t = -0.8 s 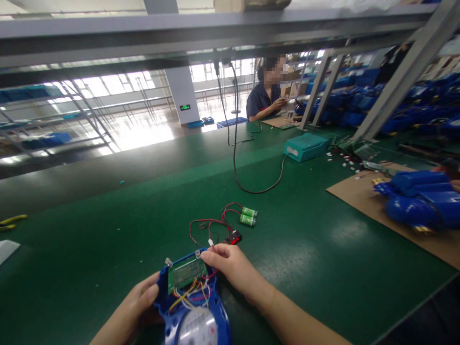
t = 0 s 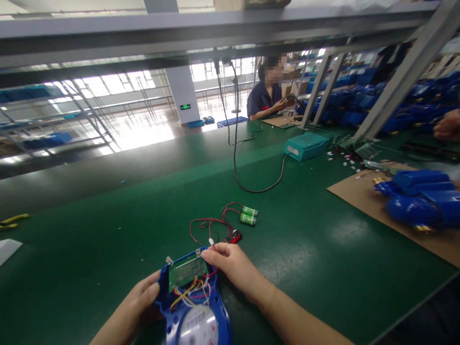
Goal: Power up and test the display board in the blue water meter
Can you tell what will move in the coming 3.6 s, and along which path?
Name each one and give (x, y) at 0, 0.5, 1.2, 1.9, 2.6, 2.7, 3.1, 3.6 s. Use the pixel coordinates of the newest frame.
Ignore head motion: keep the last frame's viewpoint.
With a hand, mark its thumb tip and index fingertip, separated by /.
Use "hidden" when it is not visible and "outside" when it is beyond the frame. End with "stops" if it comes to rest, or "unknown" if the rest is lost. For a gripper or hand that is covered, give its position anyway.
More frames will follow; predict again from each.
right hand: (200, 254)/(205, 262) (200, 252)/(201, 260) (199, 251)/(201, 261) (199, 251)/(201, 261) (199, 252)/(204, 262) (200, 252)/(205, 262) (202, 249)/(213, 252) (261, 205)/(255, 211)

